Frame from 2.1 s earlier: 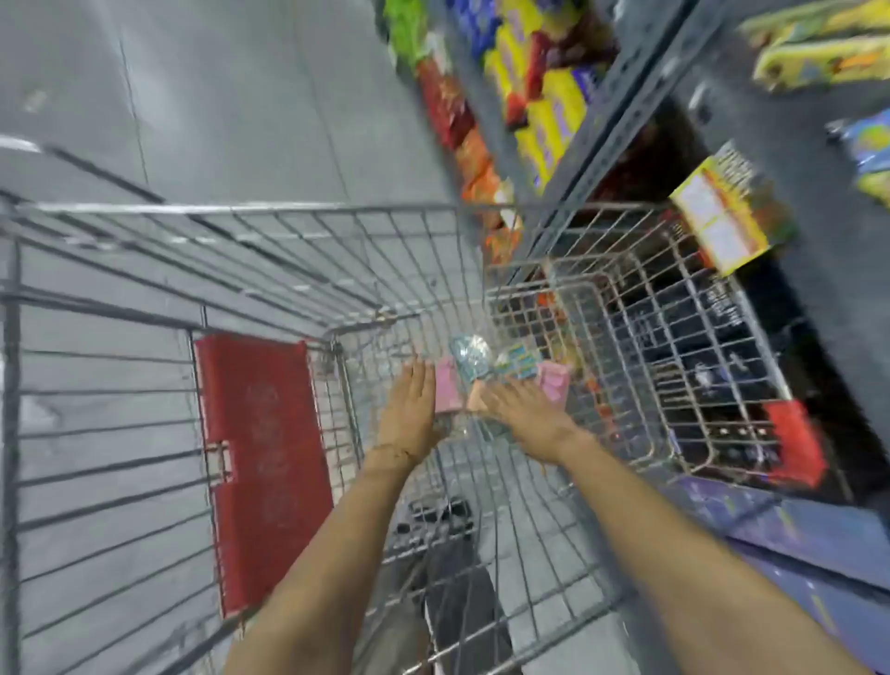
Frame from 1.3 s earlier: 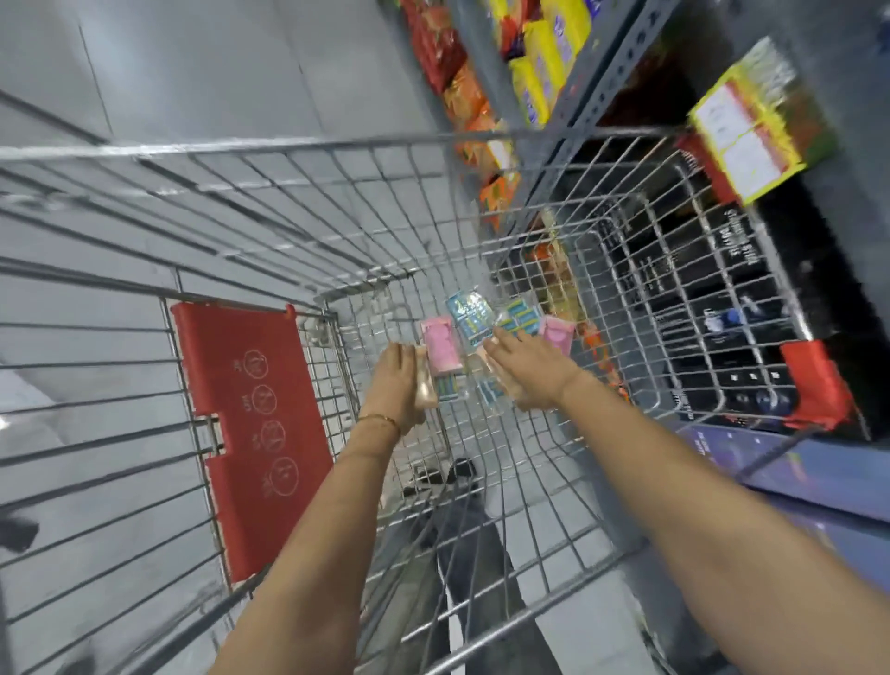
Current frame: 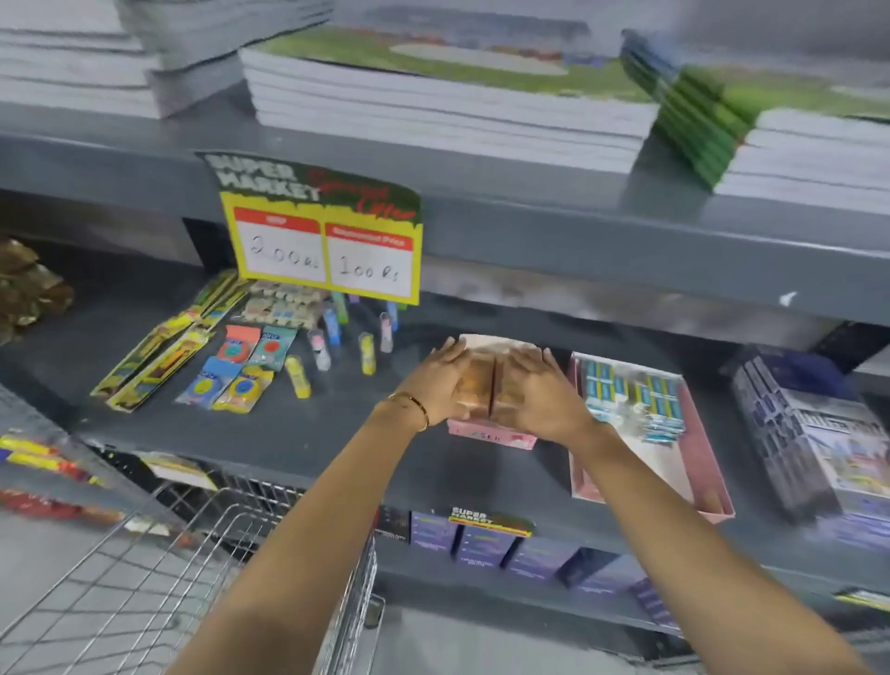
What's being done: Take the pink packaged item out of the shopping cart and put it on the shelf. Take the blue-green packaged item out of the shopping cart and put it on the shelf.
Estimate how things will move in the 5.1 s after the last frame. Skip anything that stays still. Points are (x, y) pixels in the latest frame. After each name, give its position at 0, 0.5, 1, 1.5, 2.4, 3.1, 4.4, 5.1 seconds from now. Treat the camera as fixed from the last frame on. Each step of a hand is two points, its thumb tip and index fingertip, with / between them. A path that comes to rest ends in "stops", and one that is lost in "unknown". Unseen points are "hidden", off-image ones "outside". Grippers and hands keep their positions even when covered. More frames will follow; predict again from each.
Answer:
pink packet: hidden hidden hidden outside (447, 396) (476, 366) stops
pink packet: (283, 606) (283, 606) (278, 621) (273, 631) (495, 393) (505, 369) hidden (520, 374)
pale orange packet: (476, 384) (447, 407) hidden hidden hidden hidden hidden hidden
pale orange packet: (509, 387) (485, 410) hidden hidden hidden hidden hidden hidden
blue-green striped packet: outside outside outside outside hidden hidden (201, 669) (264, 543)
blue-green striped packet: (220, 643) (220, 643) (220, 643) (220, 643) hidden hidden (231, 632) (323, 523)
left hand: (466, 404)/(469, 345) (232, 598)/(181, 536) outside outside (448, 437)/(450, 352) (441, 411)/(430, 338) outside/(170, 667) (273, 576)/(248, 491)
right hand: (480, 410)/(494, 357) (269, 577)/(226, 531) (264, 654)/(240, 596) (262, 644)/(227, 600) (489, 429)/(495, 352) (485, 414)/(481, 339) (223, 665)/(239, 592) (330, 563)/(318, 476)

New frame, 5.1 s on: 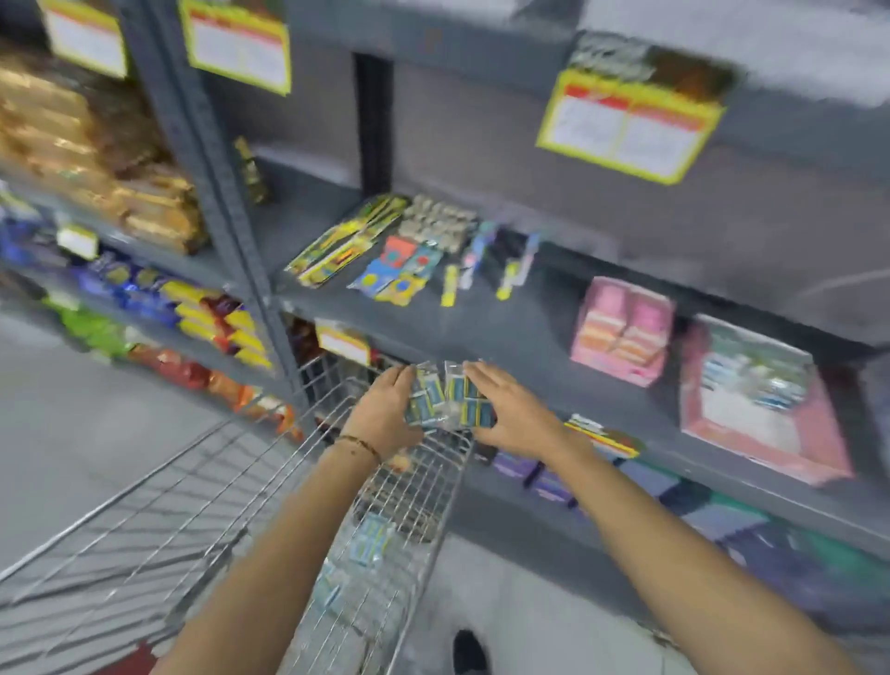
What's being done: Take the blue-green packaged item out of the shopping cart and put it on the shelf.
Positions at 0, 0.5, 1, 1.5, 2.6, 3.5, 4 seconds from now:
blue-green striped packet: (427, 397) (743, 364) (730, 412) (732, 415) hidden hidden hidden
blue-green striped packet: (469, 397) (815, 388) (772, 428) (764, 427) hidden hidden hidden
blue-green striped packet: (328, 585) hidden hidden hidden hidden (325, 550) (450, 415)
blue-green striped packet: (370, 539) (370, 539) (370, 539) (370, 539) (370, 539) (353, 529) (492, 407)
left hand: (426, 426)/(412, 359) (725, 397)/(736, 328) (697, 402)/(723, 391) (708, 408)/(711, 406) (320, 554)/(278, 524) (319, 576)/(302, 537) (443, 447)/(440, 378)
right hand: (471, 428)/(468, 361) (799, 421)/(817, 358) (779, 441)/(756, 420) (772, 439)/(755, 417) (356, 519)/(372, 503) (351, 552)/(353, 500) (493, 438)/(487, 376)

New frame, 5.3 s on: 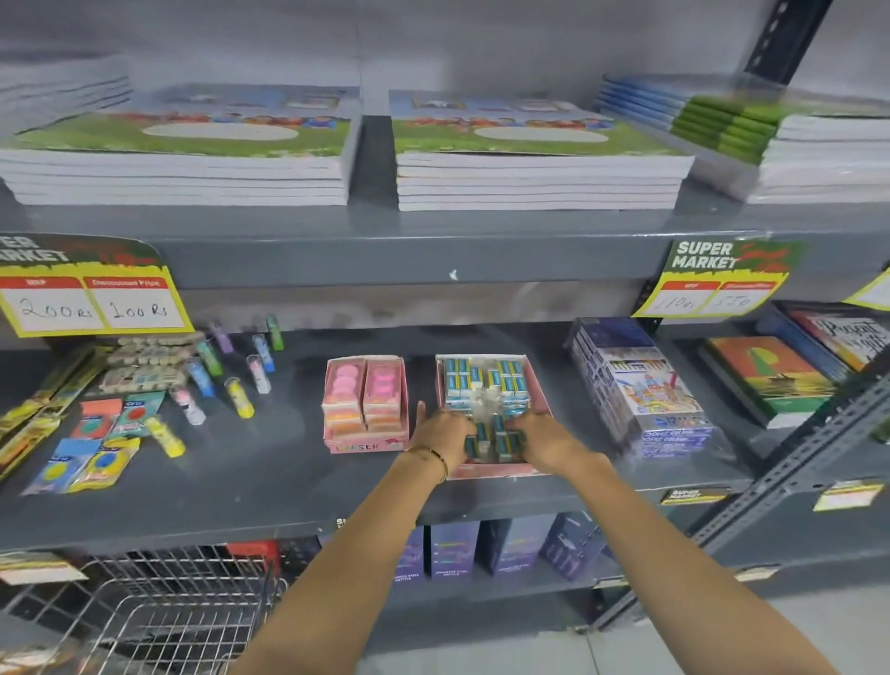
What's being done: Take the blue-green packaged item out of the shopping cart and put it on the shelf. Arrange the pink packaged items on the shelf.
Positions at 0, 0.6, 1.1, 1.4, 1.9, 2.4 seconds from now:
left hand: (455, 442)/(474, 426) (464, 437)/(476, 415) (327, 401)/(339, 368) unknown
right hand: (520, 441)/(511, 422) (519, 433)/(510, 425) (389, 402)/(363, 383) (389, 406)/(365, 383) (391, 414)/(370, 383) (386, 414)/(377, 361)

